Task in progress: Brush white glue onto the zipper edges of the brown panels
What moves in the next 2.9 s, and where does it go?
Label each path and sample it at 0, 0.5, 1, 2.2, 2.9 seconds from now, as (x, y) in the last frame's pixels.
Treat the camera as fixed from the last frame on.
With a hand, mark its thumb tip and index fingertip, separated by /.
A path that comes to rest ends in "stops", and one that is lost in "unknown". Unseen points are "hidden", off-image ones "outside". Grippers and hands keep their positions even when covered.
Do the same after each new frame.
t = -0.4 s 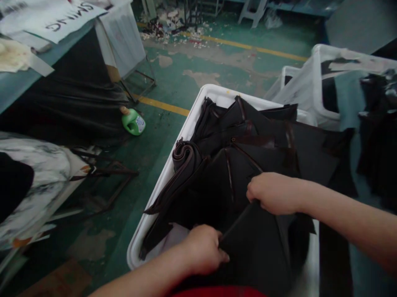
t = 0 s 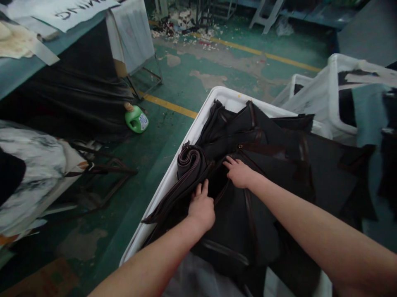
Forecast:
stack of dark brown zippered panels: (236, 219) (237, 226) (230, 241) (278, 286) outside
left hand: (210, 210)/(211, 209) (202, 211)/(207, 208) (238, 269)/(239, 263) (241, 256)/(254, 258) (284, 278)/(288, 270)
right hand: (233, 180)/(229, 180) (241, 194)/(240, 194) (264, 290)/(259, 271) outside unknown

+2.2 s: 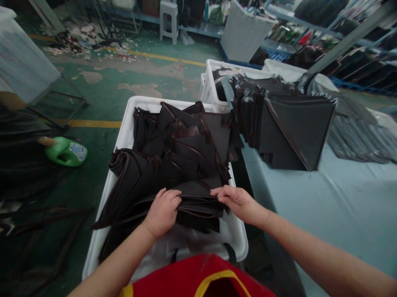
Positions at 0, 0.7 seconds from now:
left hand: (174, 206)/(183, 203) (178, 196)/(181, 192)
right hand: (219, 200)/(218, 203) (211, 199)/(204, 195)

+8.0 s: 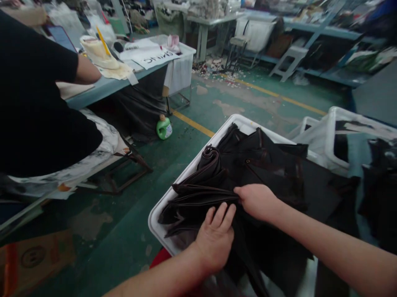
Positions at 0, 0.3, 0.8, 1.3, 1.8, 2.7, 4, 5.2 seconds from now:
stack of dark brown zippered panels: (226, 219) (238, 235) (265, 257) (288, 277) hidden hidden hidden hidden
left hand: (230, 239)/(231, 231) (241, 244)/(242, 238) (276, 276)/(270, 271) outside unknown
right hand: (241, 199)/(238, 200) (271, 261)/(265, 257) outside unknown

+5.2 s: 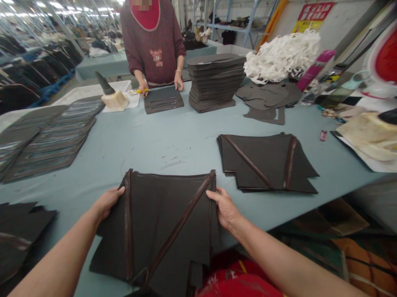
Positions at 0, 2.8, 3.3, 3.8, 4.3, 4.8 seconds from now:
stack of dark brown zippered panels: (164, 227) (282, 157) hidden hidden hidden hidden
left hand: (129, 190)/(131, 190) (240, 151)/(234, 150) (206, 242)/(204, 228) outside outside outside

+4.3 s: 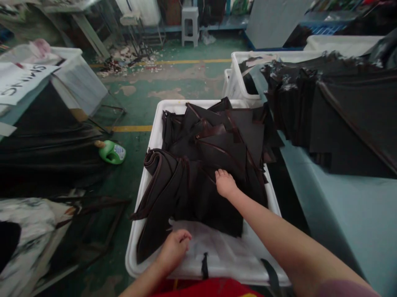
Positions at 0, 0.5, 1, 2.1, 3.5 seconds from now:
second stack of dark brown zippered panels: (214, 202) (211, 209) (231, 218) (215, 238) (198, 239)
left hand: (186, 241)/(191, 242) (190, 240)/(187, 218) (201, 224)/(204, 222) (189, 253)/(190, 253) (208, 262)/(208, 257)
right hand: (219, 182)/(216, 172) (214, 201)/(216, 204) (265, 215)/(256, 212) (214, 201)/(217, 200) (214, 236)/(210, 238)

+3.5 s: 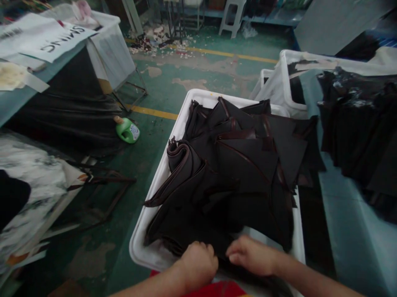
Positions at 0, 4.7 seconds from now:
second stack of dark brown zippered panels: (208, 243) (196, 217)
left hand: (213, 269)/(213, 264) (206, 242)/(202, 240)
right hand: (226, 245)/(220, 245) (190, 159)/(187, 155)

